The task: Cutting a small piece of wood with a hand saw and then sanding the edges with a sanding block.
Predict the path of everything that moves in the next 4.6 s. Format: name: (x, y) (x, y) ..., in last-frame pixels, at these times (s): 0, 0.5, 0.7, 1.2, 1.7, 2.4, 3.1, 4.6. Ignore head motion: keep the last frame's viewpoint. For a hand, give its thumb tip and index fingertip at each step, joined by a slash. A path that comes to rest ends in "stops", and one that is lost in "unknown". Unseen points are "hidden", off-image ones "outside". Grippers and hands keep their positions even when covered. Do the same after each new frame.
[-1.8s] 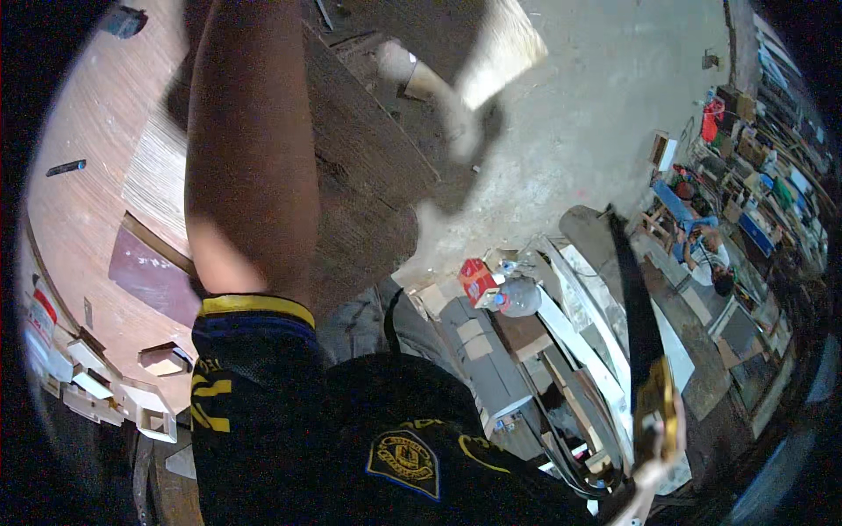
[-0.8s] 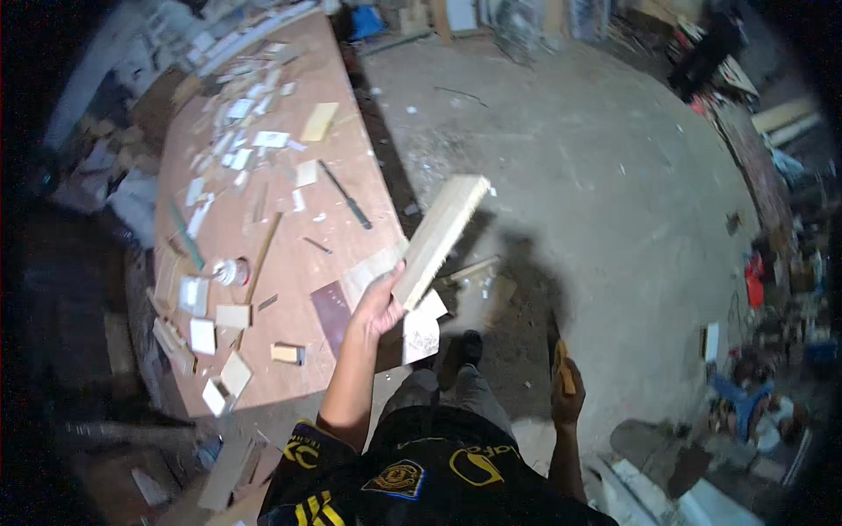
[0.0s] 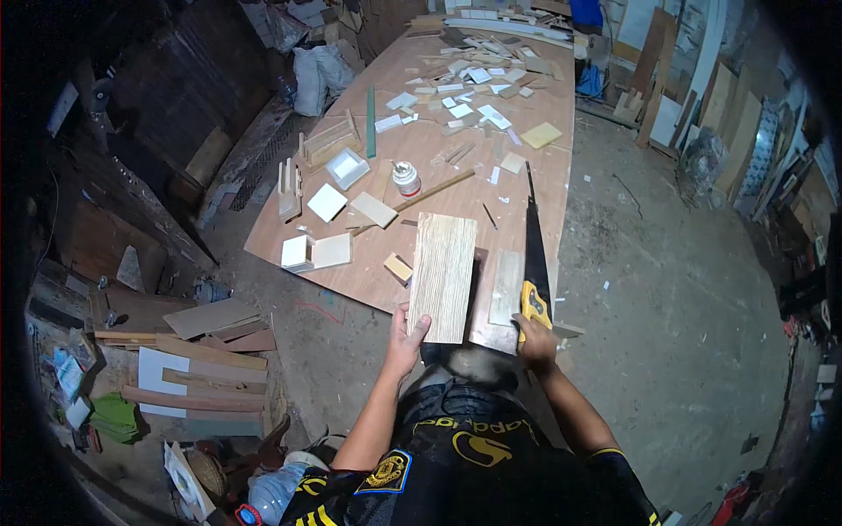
hand saw with yellow handle: (535, 270) (487, 245) (482, 245) (452, 235) stops
rectangular wood-grain board piece: (442, 279) (388, 242) (378, 241) (345, 259) (333, 299) (326, 284) (337, 223) (363, 223)
sanding block: (399, 268) (399, 268) (399, 268) (399, 268) (398, 266) (413, 255) (320, 258) (319, 160)
left hand: (425, 315)/(420, 306) (369, 278)/(368, 265) (355, 286)/(353, 261) (327, 278)/(340, 269) (304, 313)/(328, 307) (299, 298)/(323, 290) (333, 240)/(355, 241) (350, 221)/(371, 229)
right hand: (523, 331)/(518, 316) (505, 316)/(500, 302) (491, 317)/(492, 303) (437, 297)/(438, 281) (408, 278)/(395, 259) (411, 265)/(409, 249) (351, 262)/(340, 250) (343, 204)/(328, 183)

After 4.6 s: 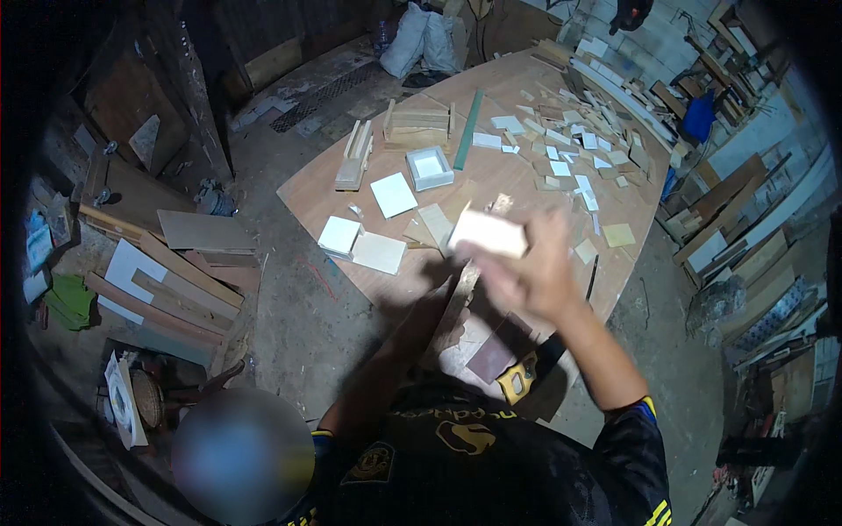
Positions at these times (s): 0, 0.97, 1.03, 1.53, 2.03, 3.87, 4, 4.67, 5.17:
rectangular wood-grain board piece: (463, 289) (432, 285) (431, 286) (443, 280) (475, 282) (435, 302) (448, 304) (414, 303) (419, 310)
sanding block: (489, 235) (560, 260) (552, 280) (545, 312) (474, 373) (471, 287) (412, 361) (525, 292) (461, 330)
left hand: (451, 282)/(468, 300) (413, 294)/(441, 302) (405, 292)/(431, 298) (409, 290)/(440, 294) (445, 283)/(458, 297) (452, 276)/(508, 304) (420, 315)/(476, 348) (406, 293)/(461, 313) (421, 297)/(460, 338)
right hand: (476, 287)/(471, 253) (571, 256)/(560, 227) (562, 276)/(548, 252) (536, 330)/(567, 277) (490, 385)/(506, 357) (463, 295)/(458, 271) (428, 358)/(422, 321) (506, 305)/(541, 255) (467, 338)/(470, 318)

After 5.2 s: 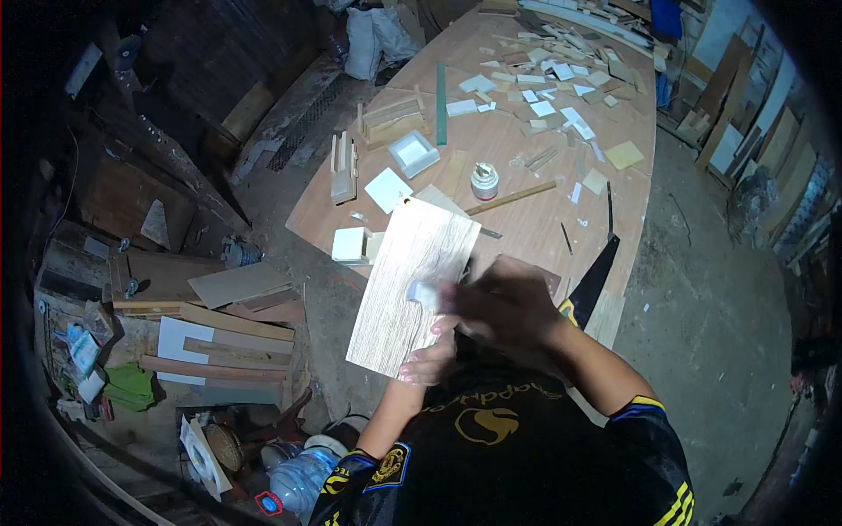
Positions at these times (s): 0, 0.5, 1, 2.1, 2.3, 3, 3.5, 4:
rectangular wood-grain board piece: (410, 289) (401, 294) (421, 297) (429, 278) (435, 273) (427, 265) (366, 245) (386, 243)
sanding block: (447, 297) (443, 286) (510, 227) (493, 274) (445, 344) (430, 358) (435, 331) (445, 296)
left hand: (415, 276)/(452, 305) (416, 282)/(426, 309) (432, 275)/(472, 297) (426, 289)/(452, 290) (427, 275)/(450, 282) (414, 266)/(436, 272) (336, 251)/(355, 250) (349, 247)/(360, 251)
right hand: (464, 304)/(457, 284) (460, 282)/(456, 243) (513, 237)/(502, 216) (508, 276)/(514, 248) (464, 345)/(441, 324) (437, 328)/(415, 300) (475, 354)/(446, 331) (446, 306)/(410, 291)

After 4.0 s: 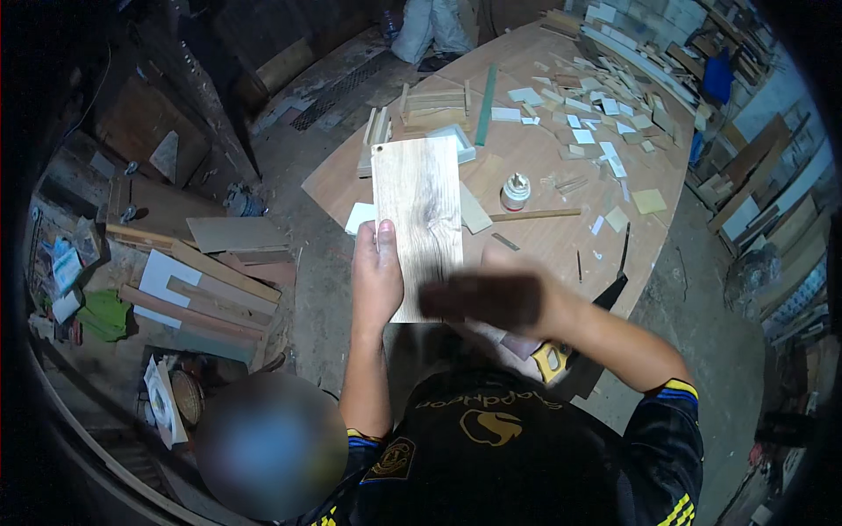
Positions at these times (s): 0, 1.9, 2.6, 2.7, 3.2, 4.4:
rectangular wood-grain board piece: (420, 230) (448, 278) (417, 289) (425, 290) (428, 294) (440, 287)
sanding block: (476, 297) (433, 385) (502, 281) (496, 313) (472, 365) (487, 213)
left hand: (383, 226)/(389, 231) (431, 265)/(448, 287) (403, 276)/(431, 285) (408, 275)/(436, 289) (413, 275)/(436, 294) (428, 286)/(434, 272)
right hand: (473, 307)/(444, 285) (453, 375)/(424, 337) (525, 292)/(513, 188) (501, 345)/(465, 259) (473, 376)/(420, 360) (502, 238)/(493, 206)

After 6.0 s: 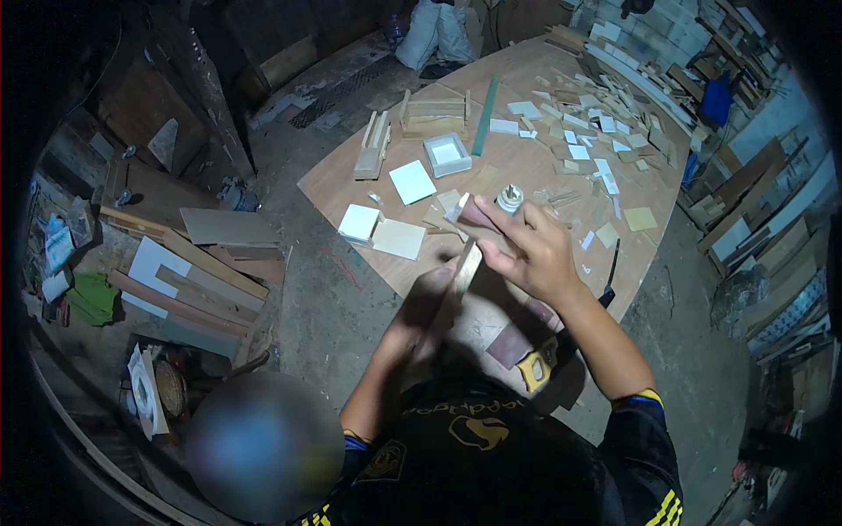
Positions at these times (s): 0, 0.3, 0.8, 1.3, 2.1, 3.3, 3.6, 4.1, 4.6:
rectangular wood-grain board piece: (450, 297) (441, 289) (443, 275) (442, 277) (429, 276) (379, 303) (392, 290) (412, 297) (418, 293)
sanding block: (484, 214) (469, 222) (449, 258) (409, 347) (392, 359) (542, 299) stops
left hand: (441, 260)/(463, 272) (447, 266)/(462, 277) (438, 251)/(456, 254) (438, 258)/(455, 263) (431, 292)/(433, 281) (356, 289)/(361, 284) (370, 282)/(367, 281) (395, 281)/(398, 276) (414, 286)/(403, 279)
right hand: (480, 295)/(475, 267) (454, 338)/(452, 323) (449, 342)/(448, 325) (444, 333)/(432, 297) (450, 340)/(424, 298) (541, 310)/(554, 303) (475, 316)/(479, 300) (420, 320)/(423, 306) (433, 323)/(433, 282)

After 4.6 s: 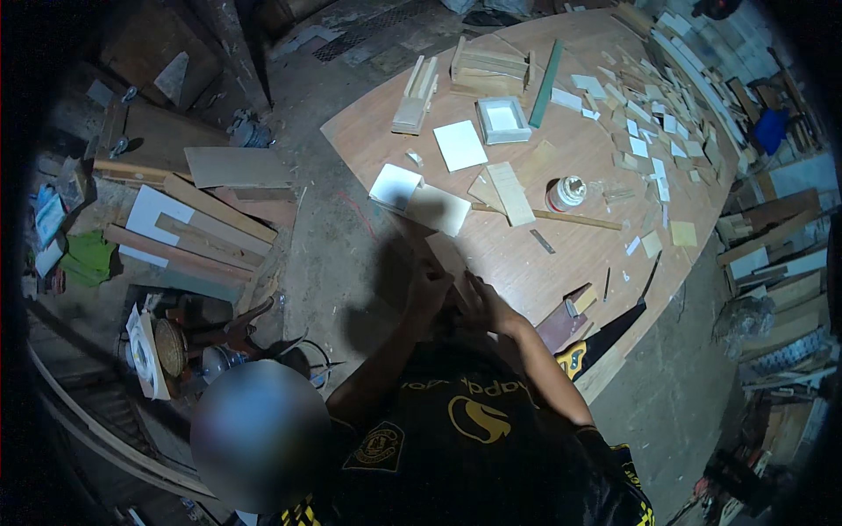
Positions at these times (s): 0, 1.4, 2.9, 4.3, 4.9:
rectangular wood-grain board piece: (454, 279) (468, 255) (446, 262) stops
left hand: (451, 272)/(439, 261) (416, 223)/(420, 222) (415, 238)/(419, 238) (418, 228)/(420, 234) (417, 235)/(420, 232)
right hand: (465, 313)/(472, 268) (499, 292)/(485, 288) (467, 304)/(455, 270) (475, 297)/(464, 269) (476, 298)/(462, 263)

